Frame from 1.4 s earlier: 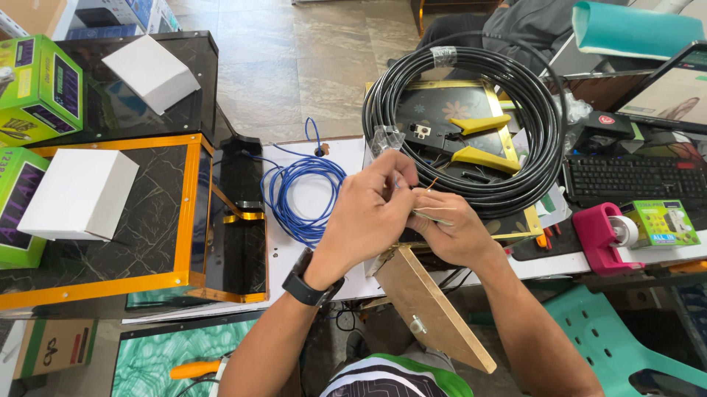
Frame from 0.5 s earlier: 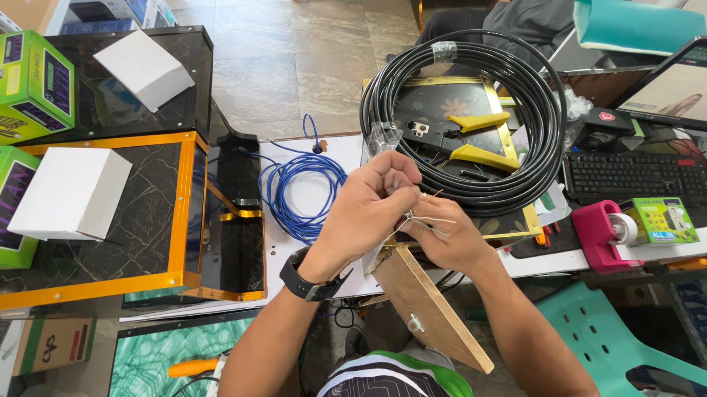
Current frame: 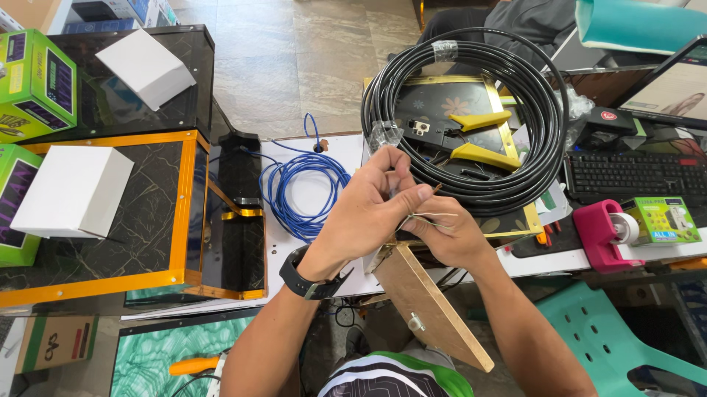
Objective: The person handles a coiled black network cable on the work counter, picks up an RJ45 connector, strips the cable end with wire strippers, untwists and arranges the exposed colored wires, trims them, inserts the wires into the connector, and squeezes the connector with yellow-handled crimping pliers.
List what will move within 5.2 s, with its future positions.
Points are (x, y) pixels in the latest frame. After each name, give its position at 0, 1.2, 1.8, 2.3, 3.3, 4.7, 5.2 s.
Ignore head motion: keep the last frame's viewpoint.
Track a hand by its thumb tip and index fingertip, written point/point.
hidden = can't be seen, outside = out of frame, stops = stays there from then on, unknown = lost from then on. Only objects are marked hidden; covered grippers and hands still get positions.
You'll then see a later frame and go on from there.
coiled black network cable: (463, 128) (464, 128) (465, 126) (465, 127) (466, 127) (478, 127) (484, 130)
left hand: (427, 190)/(409, 180) (412, 183)/(413, 170) (397, 220)/(405, 206) (413, 202)/(393, 204) (394, 212)/(397, 199) (362, 208)/(355, 195) (430, 219)/(426, 201)
right hand: (404, 224)/(398, 216) (401, 226)/(396, 223) (409, 221)/(404, 215) (406, 221)/(401, 216) (404, 218)/(400, 211) (390, 222)/(382, 221) (422, 221)/(413, 213)

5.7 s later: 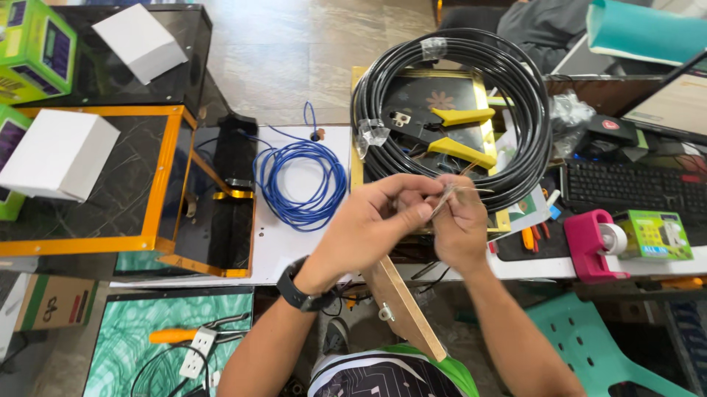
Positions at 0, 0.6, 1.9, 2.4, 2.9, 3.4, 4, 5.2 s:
left hand: (425, 212)/(436, 194) (404, 85)/(382, 48) (485, 160)/(489, 153) (513, 183)/(519, 187) (503, 203)/(511, 202) (495, 183)/(488, 192) (523, 188)/(525, 200) (533, 199)/(534, 202)
right hand: (432, 196)/(430, 186) (443, 203)/(435, 190) (505, 190)/(494, 180) (496, 207)/(485, 195) (489, 213)/(477, 210) (485, 195)/(475, 187) (537, 192)/(544, 182) (562, 182)/(574, 181)

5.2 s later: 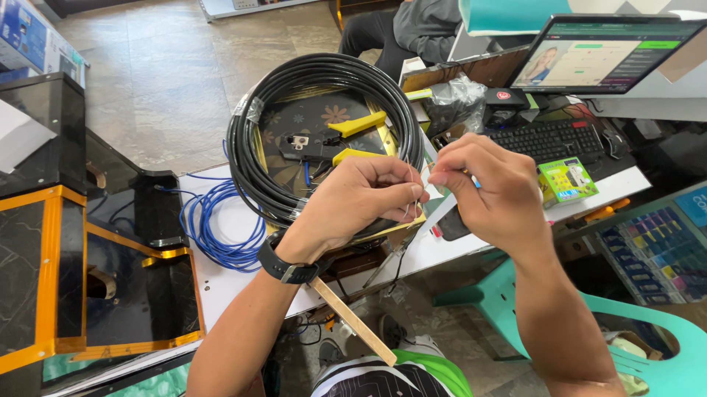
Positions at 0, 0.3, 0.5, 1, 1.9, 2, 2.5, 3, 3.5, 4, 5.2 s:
left hand: (418, 190)/(422, 192) (412, 182)/(418, 184) (417, 180)/(419, 186) (420, 174)/(426, 183) (415, 176)/(419, 174) (414, 179)/(419, 176) (420, 181)/(427, 177) (429, 183)/(422, 190) (430, 177)/(427, 186) (421, 172)/(423, 175) (428, 190)/(425, 193)
right hand: (435, 169)/(442, 166) (416, 159)/(421, 160) (427, 163)/(438, 144) (410, 206)/(394, 197) (421, 166)/(417, 169) (424, 170)/(418, 172) (438, 159)/(442, 155) (434, 164)/(442, 159) (435, 201)/(427, 190) (440, 170)/(440, 170) (453, 188)/(448, 185)

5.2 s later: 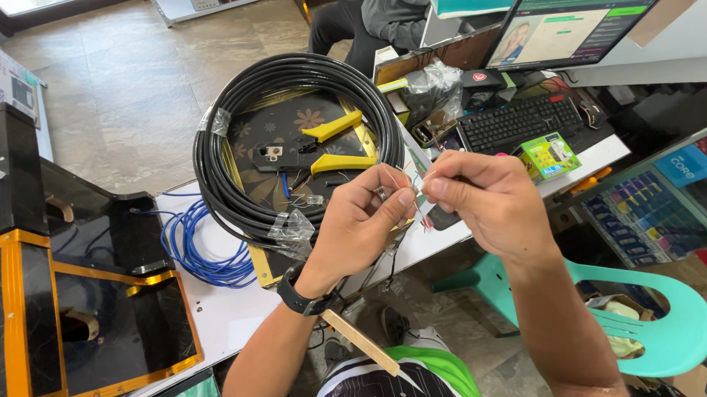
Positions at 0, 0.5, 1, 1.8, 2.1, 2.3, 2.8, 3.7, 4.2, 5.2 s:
left hand: (411, 193)/(409, 196) (401, 181)/(402, 187) (391, 178)/(396, 184) (386, 172)/(390, 179) (398, 183)/(399, 190) (403, 190)/(400, 194) (399, 173)/(394, 176) stops
right hand: (438, 188)/(432, 185) (426, 208)/(425, 195) (414, 178)/(415, 181) (411, 222)/(403, 202) (424, 180)/(419, 188) (425, 174)/(417, 179) (398, 175)/(395, 162) (389, 176)/(391, 158) (401, 162)/(403, 160) (401, 171)/(400, 153)

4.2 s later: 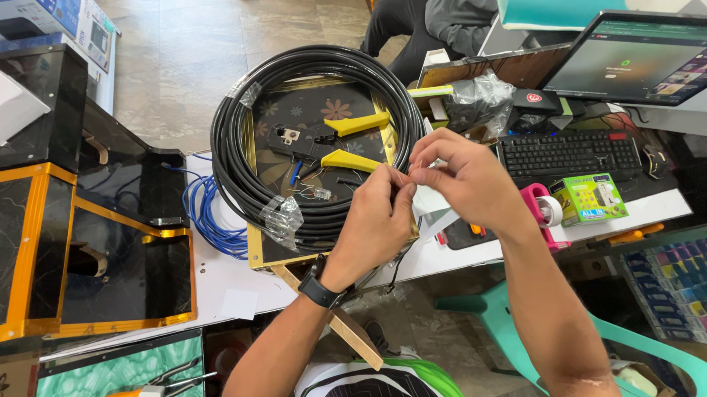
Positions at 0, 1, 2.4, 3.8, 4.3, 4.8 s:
left hand: (414, 184)/(405, 189) (415, 185)/(403, 184) (420, 189)/(413, 195) (410, 200)/(408, 201) (413, 190)/(405, 196) (411, 219)/(407, 215)
right hand: (415, 174)/(418, 173) (411, 184)/(415, 166) (427, 157)/(419, 175) (429, 193)/(427, 174) (416, 172)/(427, 173) (433, 183)/(422, 192)

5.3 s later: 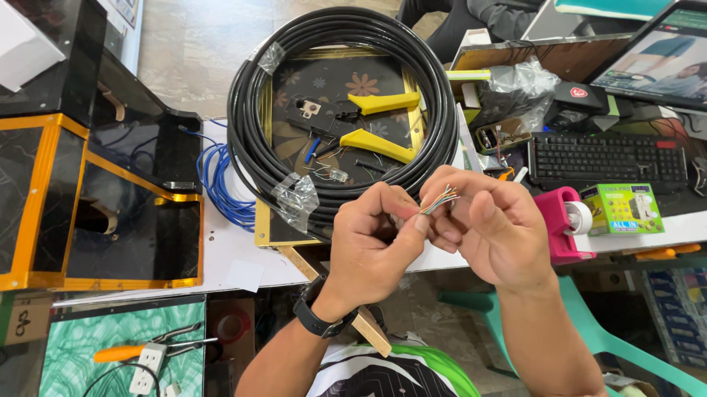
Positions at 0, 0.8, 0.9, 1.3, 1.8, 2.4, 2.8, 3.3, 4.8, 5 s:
yellow-handled crimping pliers: (346, 122) (346, 122) (346, 122) (346, 122) (346, 122) (346, 122) (346, 122) (346, 122) (446, 166) (444, 163)
left hand: (422, 222)/(413, 222) (425, 212)/(420, 212) (426, 211)/(418, 211) (424, 210)/(419, 211) (424, 209)/(419, 209) (427, 210)/(419, 211) (417, 215)/(421, 208) (416, 204)/(412, 207) (436, 194)/(432, 199) (433, 188)/(430, 195)
right hand: (481, 193)/(434, 200) (453, 211)/(436, 200) (453, 212)/(436, 199) (453, 211)/(435, 201) (455, 209)/(437, 199) (444, 201)/(436, 197) (444, 190)/(442, 193) (380, 167)/(373, 88) (469, 222)/(445, 195) (462, 226)/(446, 214)

